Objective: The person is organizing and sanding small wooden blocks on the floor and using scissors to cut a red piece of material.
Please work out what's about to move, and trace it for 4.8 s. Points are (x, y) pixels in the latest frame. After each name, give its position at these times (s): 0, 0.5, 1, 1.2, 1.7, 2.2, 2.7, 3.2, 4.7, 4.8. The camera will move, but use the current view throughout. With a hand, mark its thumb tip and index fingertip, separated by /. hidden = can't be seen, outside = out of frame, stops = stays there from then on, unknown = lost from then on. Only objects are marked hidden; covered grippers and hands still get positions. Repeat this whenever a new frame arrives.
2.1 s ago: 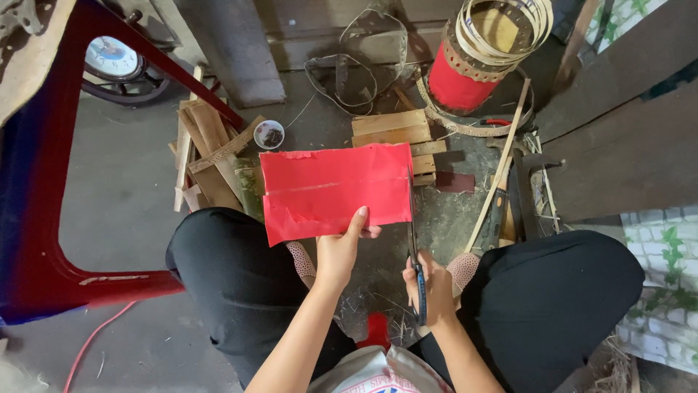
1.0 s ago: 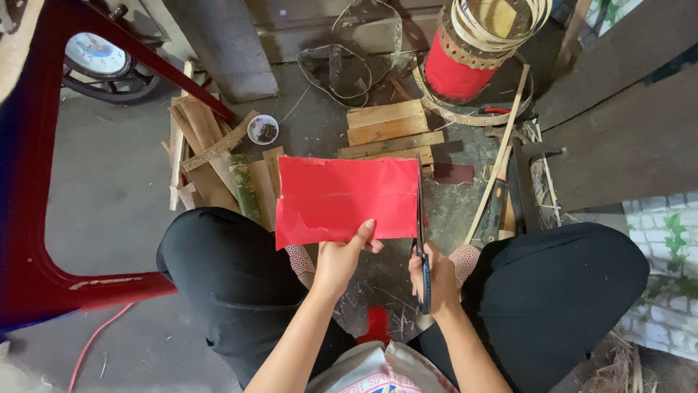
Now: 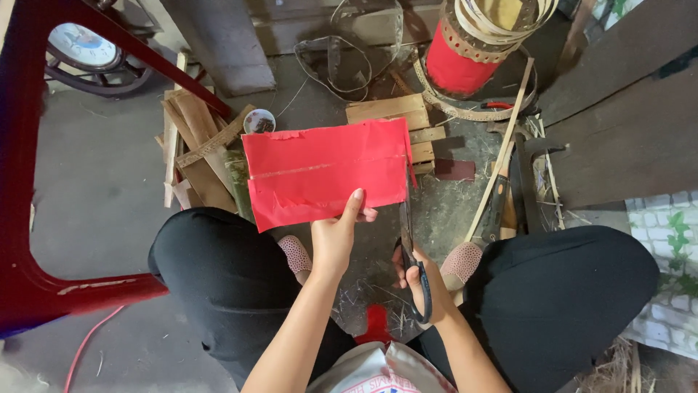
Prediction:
red sheet of material: (327, 172) (326, 174) (326, 176) (329, 178) (341, 187) (349, 194) (360, 195) (362, 189) (342, 184) (342, 186)
black-handled scissors: (409, 249) (409, 247) (411, 250) (413, 251) (419, 249) (423, 251) (427, 249) (426, 249) (419, 265) (420, 266)
left hand: (357, 200)/(358, 198) (356, 199)/(359, 204) (358, 196)/(362, 205) (359, 197)/(365, 207) (370, 205)/(382, 227) (377, 211)/(387, 236) (384, 217)/(391, 242) (362, 209)/(378, 231) (369, 210)/(384, 211) (370, 210)/(384, 212)
right hand: (412, 269)/(393, 263) (405, 265)/(396, 267) (399, 260)/(401, 274) (398, 261)/(401, 271) (411, 267)/(405, 253) (414, 266)/(407, 259) (418, 262)/(411, 263) (419, 264)/(412, 264) (423, 283)/(399, 272) (424, 285)/(400, 272)

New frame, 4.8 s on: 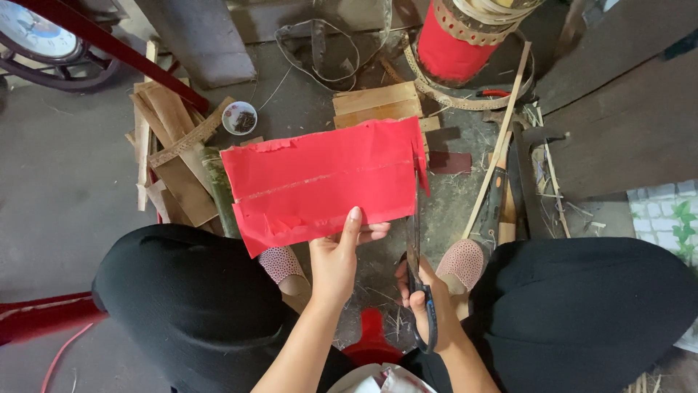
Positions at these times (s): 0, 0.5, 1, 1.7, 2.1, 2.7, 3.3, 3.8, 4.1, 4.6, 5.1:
red sheet of material: (324, 182) (325, 185) (332, 191) (334, 189) (324, 187) (333, 191) (281, 153) (293, 161) (294, 163) (298, 167) (309, 180)
black-handled scissors: (414, 271) (422, 276) (424, 274) (426, 262) (425, 254) (430, 248) (406, 257) (408, 262) (408, 263) (411, 264) (415, 266)
left hand: (356, 210)/(372, 211) (358, 216)/(371, 223) (362, 219)/(377, 231) (363, 217)/(381, 233) (358, 215)/(378, 237) (361, 223)/(377, 243) (321, 189)/(341, 202) (334, 195)/(357, 215) (337, 198)/(357, 212) (338, 201)/(359, 215) (347, 213)/(366, 232)
right hand: (420, 293)/(393, 277) (416, 292)/(404, 286) (415, 281)/(408, 288) (417, 277)/(410, 279) (417, 277)/(400, 256) (425, 276)/(409, 266) (417, 294)/(386, 279) (419, 298)/(384, 278) (419, 301)/(383, 278) (404, 292)/(393, 279) (410, 291)/(398, 278)

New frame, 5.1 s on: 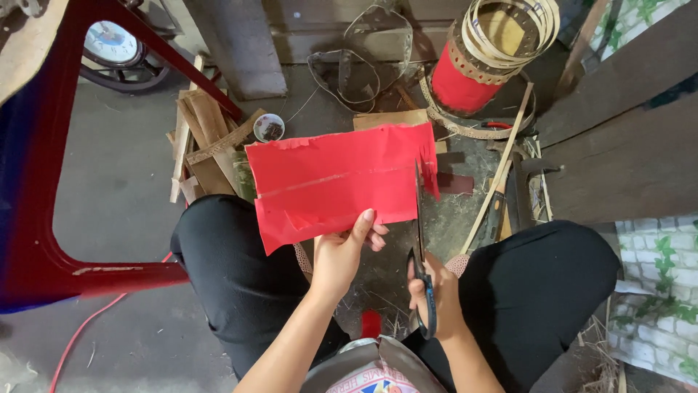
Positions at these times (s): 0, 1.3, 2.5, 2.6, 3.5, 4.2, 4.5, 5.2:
red sheet of material: (341, 183) (371, 199) (340, 171) (340, 173) (355, 188) (369, 198) (371, 196) (334, 165)
black-handled scissors: (420, 262) (435, 251) (413, 258) (414, 258) (424, 259) (430, 253) (432, 252) (407, 260)
left hand: (370, 212)/(382, 229) (389, 230)/(397, 250) (367, 202)/(380, 214) (369, 203)/(382, 215) (378, 216)/(389, 226) (386, 226)/(394, 244) (388, 225)/(397, 242) (364, 193)/(377, 207)
right hand: (415, 280)/(404, 273) (429, 272)/(414, 269) (419, 286)/(390, 269) (419, 286)/(392, 269) (419, 283)/(405, 272) (426, 275)/(409, 268) (428, 275)/(415, 277) (416, 284)/(387, 277)

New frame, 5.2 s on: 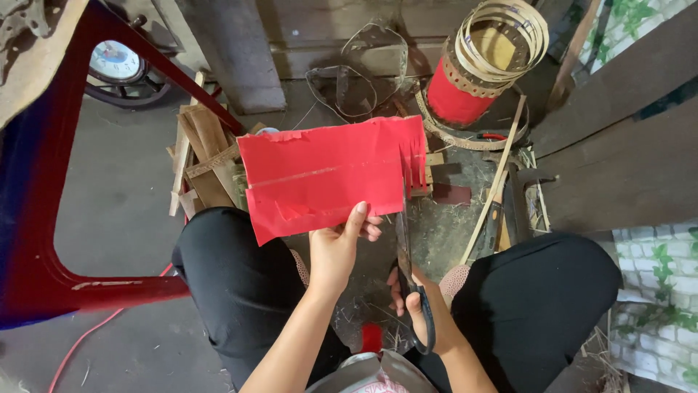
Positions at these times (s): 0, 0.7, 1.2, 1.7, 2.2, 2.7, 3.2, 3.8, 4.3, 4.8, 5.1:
red sheet of material: (333, 177) (340, 189) (339, 188) (339, 188) (341, 188) (354, 198) (364, 206) (372, 210) (368, 204) (338, 165) (333, 166)
black-handled scissors: (406, 271) (412, 273) (411, 274) (412, 273) (414, 272) (418, 271) (425, 267) (428, 262) (428, 263) (398, 275) (400, 275)
left hand: (362, 204)/(376, 218) (371, 214)/(383, 227) (370, 215)/(382, 230) (369, 216)/(383, 230) (370, 216)/(383, 228) (378, 224)/(388, 234) (386, 231)/(396, 245) (391, 239)/(400, 261) (362, 226)/(383, 242) (323, 191)/(336, 191) (335, 195)/(351, 201)
right hand: (415, 295)/(386, 288) (417, 296)/(391, 284) (415, 296)/(389, 283) (417, 297)/(391, 280) (413, 300)/(392, 280) (419, 294)/(398, 285) (418, 293)/(408, 289) (426, 286)/(408, 287) (426, 288)/(405, 283) (408, 302)/(378, 292) (414, 301)/(379, 285)

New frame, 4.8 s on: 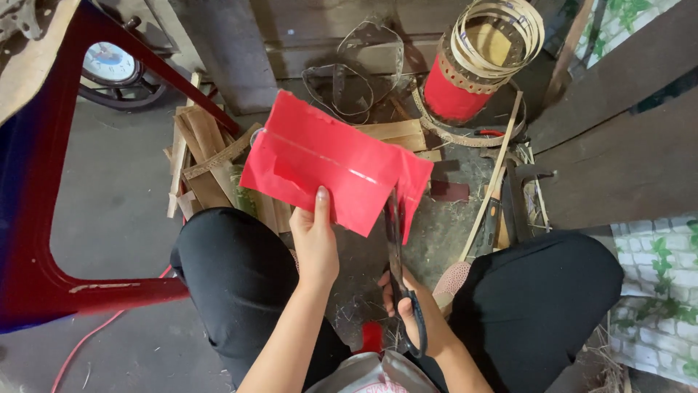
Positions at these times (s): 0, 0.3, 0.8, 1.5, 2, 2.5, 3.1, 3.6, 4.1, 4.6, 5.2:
red sheet of material: (335, 164) (329, 164) (333, 174) (343, 181) (341, 183) (354, 188) (359, 195) (371, 205) (376, 208) (332, 178) (343, 184)
black-handled scissors: (397, 273) (399, 272) (405, 270) (411, 267) (413, 268) (419, 266) (422, 264) (429, 259) (432, 263) (406, 270) (406, 267)
left hand: (320, 189)/(333, 189) (332, 194)/(348, 199) (363, 208)/(371, 207) (373, 216)/(380, 216) (369, 216)/(371, 213) (376, 221)/(376, 216) (381, 228)/(382, 224) (390, 238)/(385, 227) (393, 240)/(392, 230) (361, 208)/(360, 205) (370, 214)/(371, 213)
right hand: (407, 300)/(378, 290) (413, 298)/(378, 283) (414, 295)/(386, 255) (418, 295)/(389, 268) (415, 295)/(391, 278) (421, 294)/(399, 285) (418, 290)/(405, 284) (426, 290)/(407, 273) (427, 294)/(413, 288) (419, 294)/(387, 289) (416, 292)/(385, 285)

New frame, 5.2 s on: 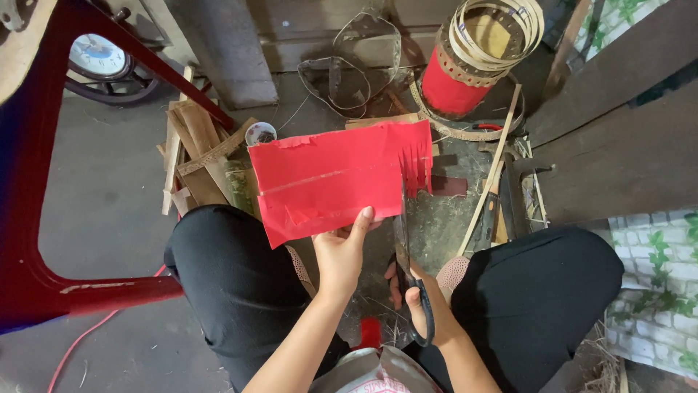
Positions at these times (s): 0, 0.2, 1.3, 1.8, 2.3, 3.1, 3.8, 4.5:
red sheet of material: (340, 180) (341, 180) (353, 190) (363, 195) (377, 202) (373, 201) (370, 200) (334, 176)
black-handled scissors: (405, 264) (406, 264) (413, 262) (418, 261) (425, 259) (422, 258) (420, 255) (402, 269)
left hand: (369, 210)/(369, 209) (370, 212)/(370, 209) (376, 222)/(379, 219) (384, 227)/(387, 229) (392, 234)/(395, 237) (389, 233)/(389, 225) (388, 232)/(390, 227) (363, 208)/(358, 199)
right hand: (416, 290)/(384, 281) (414, 290)/(385, 280) (409, 285)/(398, 272) (411, 287)/(402, 278) (419, 286)/(400, 257) (419, 285)/(410, 285) (418, 280)/(410, 287) (412, 296)/(383, 285)

